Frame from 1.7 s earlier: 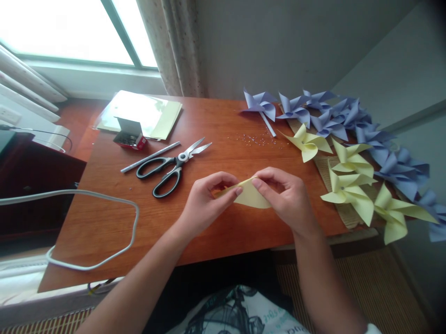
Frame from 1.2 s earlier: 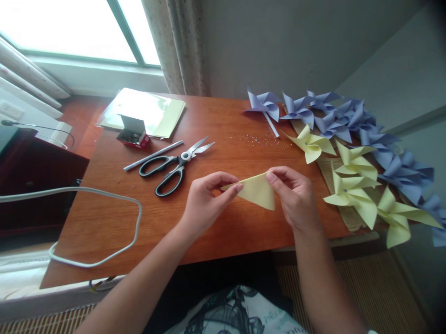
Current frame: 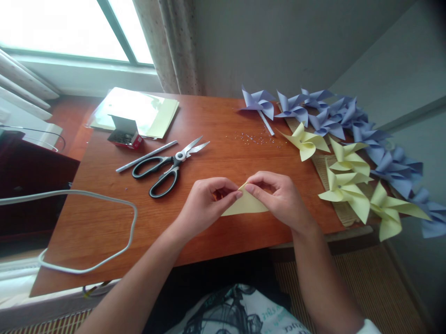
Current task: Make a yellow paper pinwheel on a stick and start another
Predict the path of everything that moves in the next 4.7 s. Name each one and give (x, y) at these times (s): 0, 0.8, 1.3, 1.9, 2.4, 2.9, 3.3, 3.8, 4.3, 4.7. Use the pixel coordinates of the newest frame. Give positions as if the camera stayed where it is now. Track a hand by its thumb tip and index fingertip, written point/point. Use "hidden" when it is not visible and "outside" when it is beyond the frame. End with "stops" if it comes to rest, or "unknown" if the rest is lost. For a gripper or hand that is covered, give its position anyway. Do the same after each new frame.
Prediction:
yellow square paper sheet: (245, 202) (242, 198) (235, 189) (237, 189) (237, 166) (147, 151) (150, 151) (194, 160) (202, 162) (220, 137)
black and white scissors: (171, 163) (171, 163) (171, 163) (171, 163) (171, 163) (179, 157) (186, 166) (237, 187) (245, 178) (263, 149)
left hand: (243, 196)/(240, 198) (237, 187)/(235, 193) (230, 180)/(228, 184) (232, 182)/(230, 187) (227, 175)/(228, 174) (159, 157)/(156, 159) (161, 157)/(158, 154) (197, 165)/(198, 161) (205, 167)/(205, 164) (223, 138)/(224, 143)
right hand: (245, 186)/(245, 191) (248, 187)/(249, 198) (253, 187)/(254, 197) (255, 189)/(254, 198) (247, 182)/(244, 185) (185, 200)/(173, 192) (189, 199)/(187, 192) (249, 199)/(255, 186) (252, 191)/(255, 185) (266, 158)/(254, 169)

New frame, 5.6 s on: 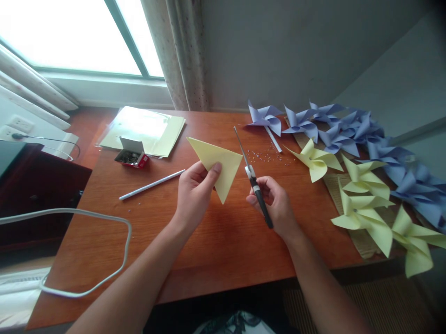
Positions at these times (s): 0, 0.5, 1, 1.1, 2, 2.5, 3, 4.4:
black and white scissors: (254, 184) (255, 180) (255, 180) (255, 180) (255, 180) (255, 180) (255, 180) (275, 170)
right hand: (243, 197)/(253, 190) (245, 195)/(260, 186) (244, 195)/(260, 186) (244, 195)/(260, 186) (245, 195)/(260, 185) (245, 195)/(260, 185) (245, 195)/(260, 186) (281, 171)/(265, 185)

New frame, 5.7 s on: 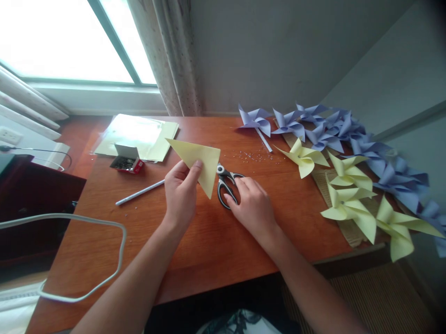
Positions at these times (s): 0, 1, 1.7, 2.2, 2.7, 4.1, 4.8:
yellow square paper sheet: (201, 161) (201, 162) (212, 161) (210, 165) (210, 163) (212, 169) (213, 168)
left hand: (203, 162)/(206, 159) (206, 162)/(209, 162) (223, 168)/(222, 172) (225, 172)/(223, 172) (225, 172)/(224, 166) (214, 164)/(215, 163) (199, 157)/(213, 159)
right hand: (228, 193)/(232, 182) (233, 177)/(232, 172) (219, 176)/(222, 150) (219, 181)/(218, 152) (225, 170)/(220, 152) (223, 180)/(224, 167) (234, 165)/(230, 174)

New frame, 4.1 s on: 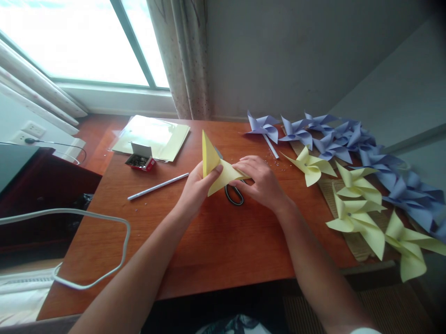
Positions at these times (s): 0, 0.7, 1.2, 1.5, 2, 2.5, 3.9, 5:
yellow square paper sheet: (220, 171) (222, 170) (225, 170) (234, 169) (234, 166) (236, 155) (236, 174) (228, 165)
left hand: (223, 167)/(223, 166) (210, 159)/(222, 162) (223, 173)/(223, 171) (226, 181)/(229, 178) (212, 167)/(213, 160) (214, 173)/(216, 163) (239, 183)/(240, 176) (227, 171)/(228, 164)
right hand: (230, 183)/(231, 170) (242, 169)/(237, 177) (247, 163)/(241, 164) (249, 164)/(247, 149) (255, 159)/(255, 159) (249, 162)/(252, 159) (253, 166)/(242, 147) (256, 157)/(256, 146)

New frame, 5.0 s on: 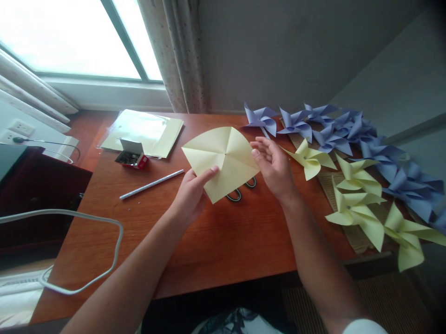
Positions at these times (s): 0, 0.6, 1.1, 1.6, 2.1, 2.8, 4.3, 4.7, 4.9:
yellow square paper sheet: (223, 161) (217, 146) (189, 136) (163, 123) (148, 125) (144, 122) (163, 136) stops
black and white scissors: (236, 192) (236, 192) (229, 176) (237, 153) (219, 163) (224, 168) (211, 182) stops
left hand: (221, 167)/(223, 160) (222, 171)/(222, 171) (209, 159)/(209, 158) (194, 150)/(191, 151) (181, 145)/(180, 146) (179, 144)/(180, 146) (191, 151)/(194, 162) stops
right hand: (252, 152)/(253, 140) (258, 147)/(254, 148) (230, 189)/(235, 175) (244, 167)/(240, 163) (256, 184)/(226, 176) (233, 182)/(225, 190) (224, 197)/(222, 203) stops

